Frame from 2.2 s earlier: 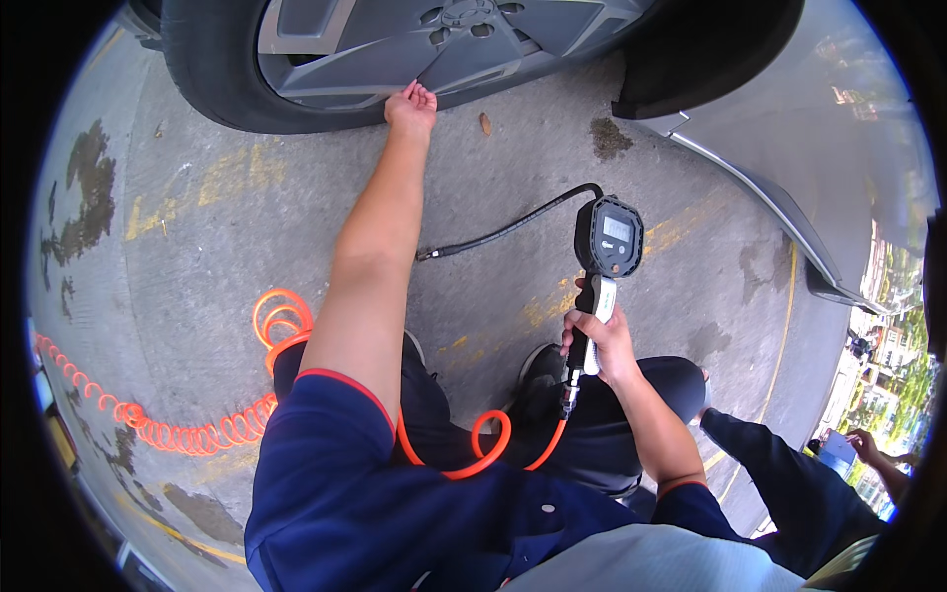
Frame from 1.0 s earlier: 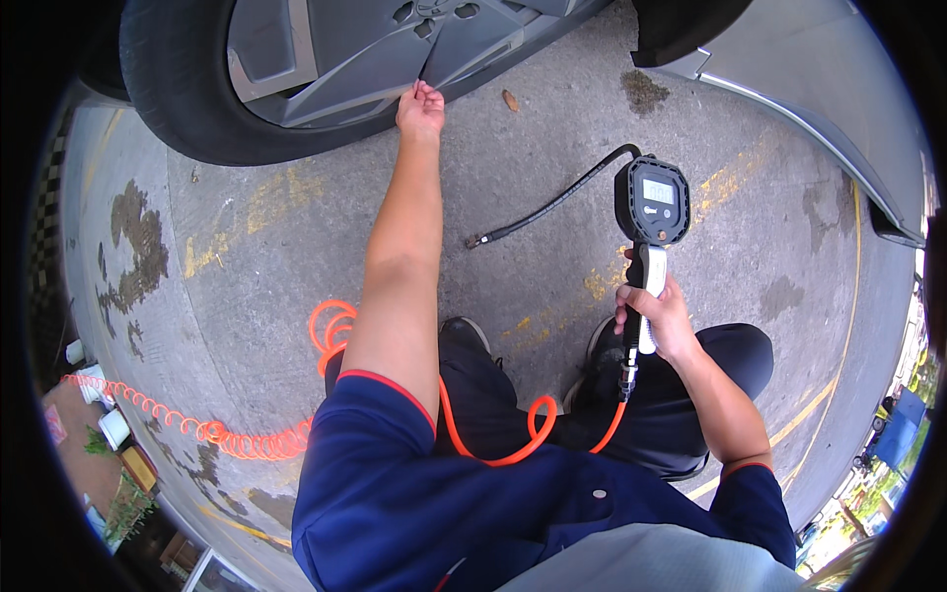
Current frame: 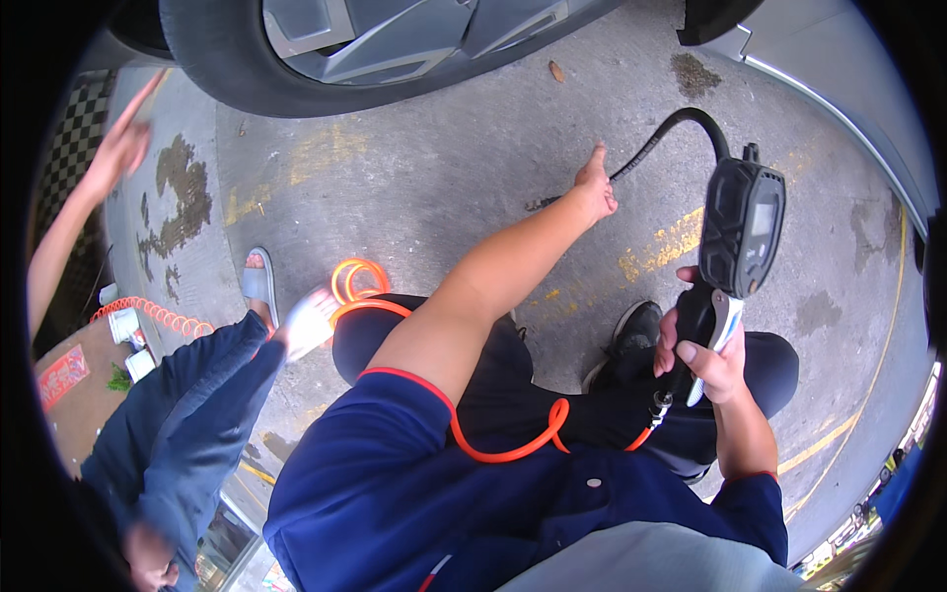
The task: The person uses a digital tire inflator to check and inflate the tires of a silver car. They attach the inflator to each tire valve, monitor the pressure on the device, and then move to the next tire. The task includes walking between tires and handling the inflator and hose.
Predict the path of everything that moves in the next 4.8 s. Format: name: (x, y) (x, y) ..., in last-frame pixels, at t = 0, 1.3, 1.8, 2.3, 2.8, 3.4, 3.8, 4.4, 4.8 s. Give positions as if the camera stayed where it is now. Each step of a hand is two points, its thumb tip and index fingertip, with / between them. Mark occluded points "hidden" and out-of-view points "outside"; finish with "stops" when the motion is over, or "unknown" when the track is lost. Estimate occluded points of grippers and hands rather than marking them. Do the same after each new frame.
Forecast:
digital tire inflator with short black hose: (740, 234) (825, 233) (829, 238) (828, 233) (825, 230) (823, 225) (785, 209) (735, 205) (721, 196)
orange coiled air hose: (355, 281) (381, 327) (389, 324) (352, 336) (346, 336) (339, 341) (327, 346) (313, 360) (341, 370)
left hand: (599, 140)/(600, 177) (558, 91)/(590, 95) (581, 78)/(591, 80) (586, 77)/(598, 82) (580, 76)/(591, 80) (568, 74)/(579, 75) (534, 74)/(543, 75) (471, 73)/(486, 80) (448, 60)/(465, 70)
right hand: (681, 347)/(684, 266) (814, 289)/(800, 252) (818, 283)/(802, 251) (814, 281)/(799, 250) (810, 281)/(796, 248) (801, 281)/(787, 248) (759, 252)/(749, 233) (706, 269)/(694, 247) (701, 273)/(689, 245)

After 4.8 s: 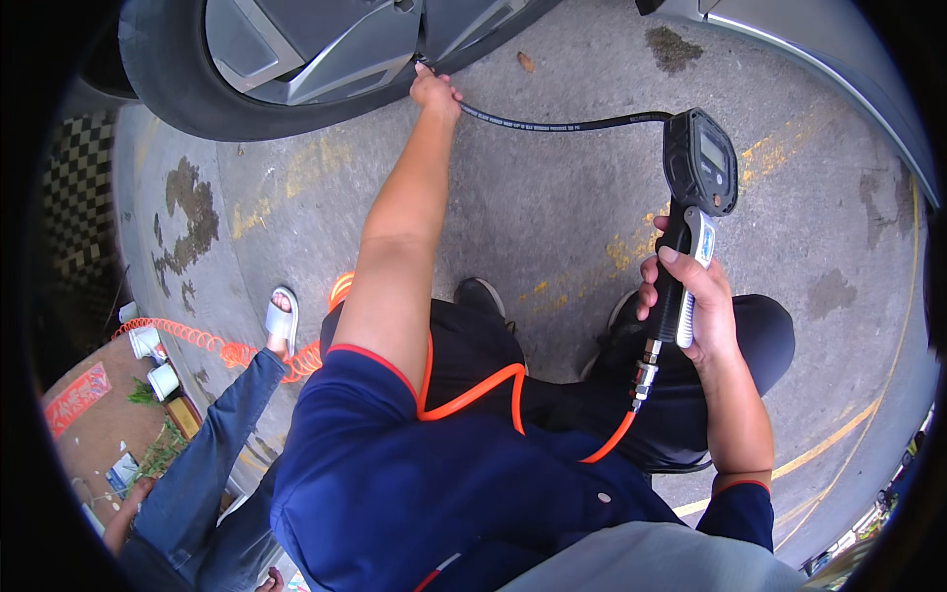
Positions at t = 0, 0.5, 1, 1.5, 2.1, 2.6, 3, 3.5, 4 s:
digital tire inflator with short black hose: (700, 169) (704, 168) (690, 162) (668, 164) (639, 157) (632, 159) (628, 157) (633, 158) (645, 154)
orange coiled air hose: (302, 363) (291, 362) (289, 356) (291, 344) (279, 346) (276, 344) (277, 345) (277, 347) (278, 352)
right hand: (667, 252)/(659, 223) (667, 240)/(660, 215) (633, 240)/(643, 211) (593, 247)/(625, 224) (565, 245)/(607, 227) (554, 246)/(600, 232) (555, 247)/(598, 232) (559, 246)/(595, 233) (562, 246)/(605, 233)

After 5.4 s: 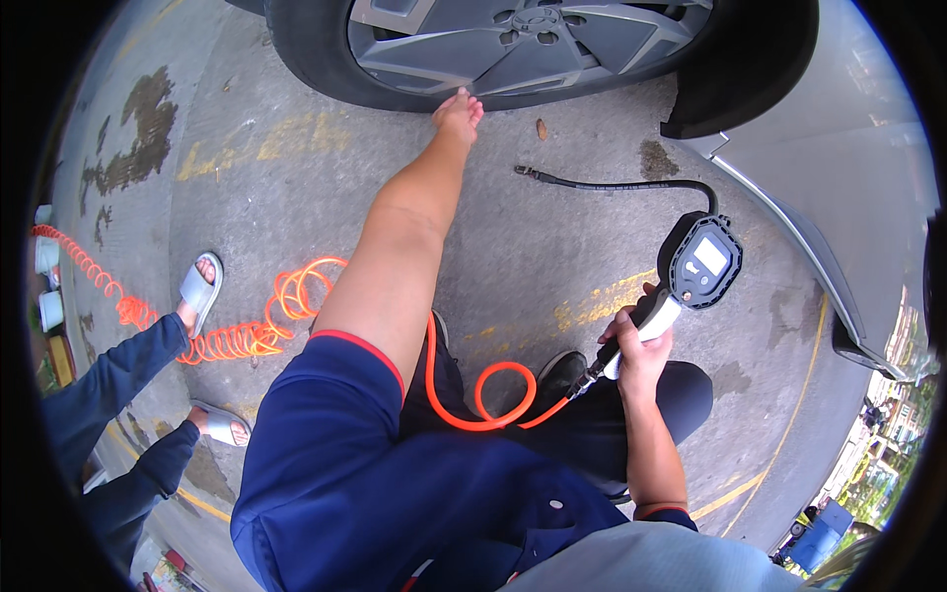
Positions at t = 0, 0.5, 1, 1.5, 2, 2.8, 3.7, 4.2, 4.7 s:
digital tire inflator with short black hose: (698, 266) (693, 267) (690, 265) (657, 261) (665, 257) (667, 258) (672, 252) (723, 272) (760, 299)
orange coiled air hose: (244, 340) (241, 340) (230, 333) (242, 348) (242, 350) (240, 351) (239, 347) (246, 345) (272, 350)
left hand: (465, 90)/(465, 96) (470, 81)/(460, 87) (467, 84)/(464, 85) (472, 86)/(472, 86) (478, 83)/(479, 83) (472, 89)/(476, 84) (485, 85)/(489, 86) (490, 88)/(491, 88) (505, 88)/(505, 91)
right hand: (622, 314)/(646, 287) (620, 314)/(645, 290) (618, 315)/(644, 290) (595, 317)/(617, 310) (600, 315)/(624, 301) (602, 314)/(627, 294) (608, 307)/(633, 282) (657, 320)/(677, 295) (729, 336)/(727, 320)

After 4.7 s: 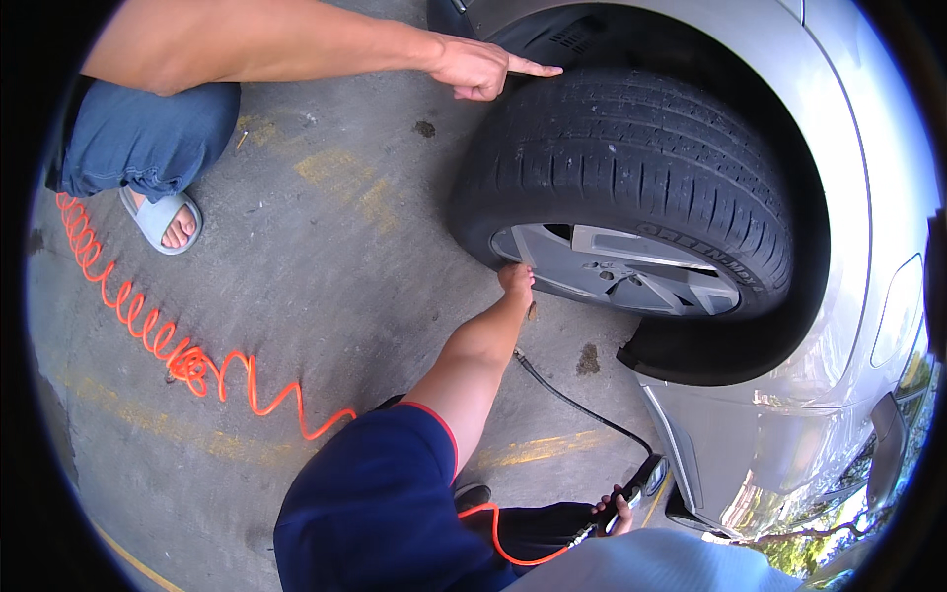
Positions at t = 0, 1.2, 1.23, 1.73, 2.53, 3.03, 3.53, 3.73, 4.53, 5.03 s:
digital tire inflator with short black hose: (647, 478) (655, 486) (657, 484) (645, 469) (640, 471) (640, 468) (609, 488) (605, 538) hidden hidden
orange coiled air hose: (189, 366) (189, 362) (190, 363) (199, 377) (203, 407) (275, 432) (214, 396) (199, 444) hidden hidden
left hand: (525, 261)/(524, 264) (513, 257)/(511, 254) (513, 256)/(511, 254) (505, 260)/(506, 261) (629, 400)/(649, 366) (495, 515)/(524, 477) (467, 549)/(461, 536) outside unknown
right hand: (621, 498)/(618, 487) (627, 504)/(624, 492) (626, 503)/(624, 491) (615, 483)/(613, 476) (611, 481)/(607, 470) (609, 479)/(606, 468) (577, 509)/(574, 504) (568, 569)/(565, 563) unknown

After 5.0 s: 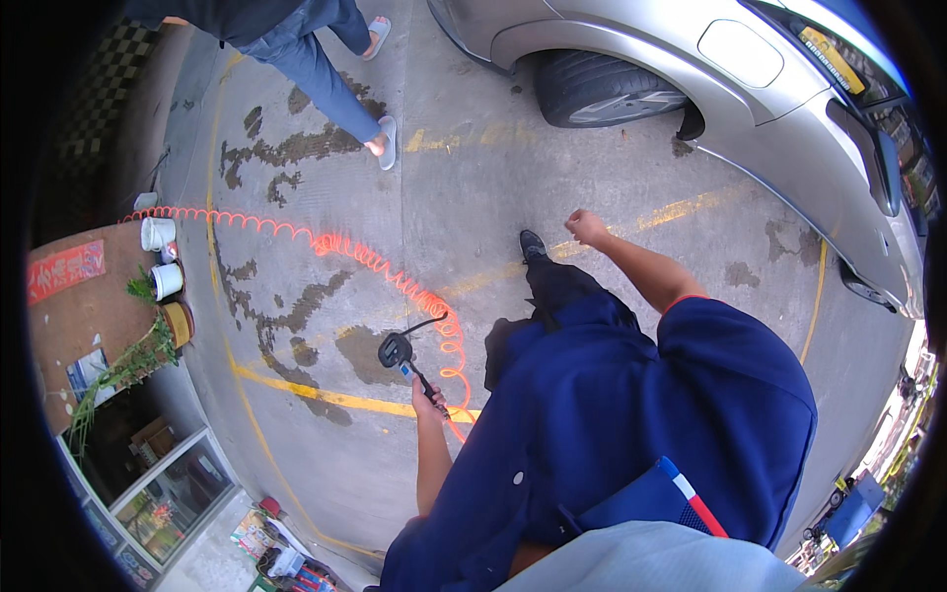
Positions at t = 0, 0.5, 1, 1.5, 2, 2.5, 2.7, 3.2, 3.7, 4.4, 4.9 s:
digital tire inflator with short black hose: (395, 352) (360, 305) (350, 213) (349, 118) (356, 36) outside outside outside outside outside outside
orange coiled air hose: (400, 281) (343, 239) (295, 211) (250, 165) (167, 120) hidden hidden hidden outside outside outside
left hand: (411, 373)/(430, 383) (359, 330)/(370, 342) (277, 241)/(282, 253) (247, 170)/(251, 177) (235, 95)/(235, 100) outside outside outside outside outside unknown
right hand: (564, 226)/(569, 226) (611, 280)/(618, 281) (407, 324)/(418, 332) (391, 139)/(401, 146) (344, 40)/(351, 45) outside outside outside outside outside outside

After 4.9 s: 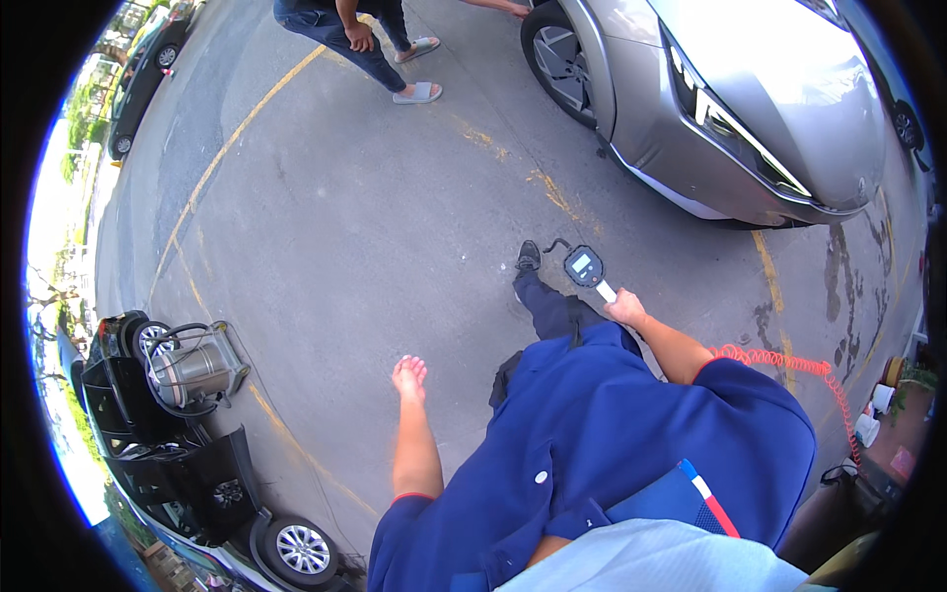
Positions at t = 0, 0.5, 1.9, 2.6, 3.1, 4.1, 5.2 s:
digital tire inflator with short black hose: (584, 268) (565, 218) (512, 140) (531, 158) (553, 161) (554, 146) (559, 142)
orange coiled air hose: (777, 360) (732, 273) (586, 109) (619, 144) (641, 171) (636, 183) (634, 190)
left hand: (408, 355)/(411, 354) (383, 282)/(387, 288) (381, 111)/(383, 118) (398, 99)/(401, 105) (506, 115)/(508, 122) (592, 40)/(591, 43) (586, 38)/(589, 40)
right hand: (608, 303)/(618, 298) (578, 251)/(594, 252) (493, 144)/(511, 154) (515, 170)/(528, 181) (544, 176)/(553, 179) (558, 167)/(569, 161) (561, 166)/(572, 161)

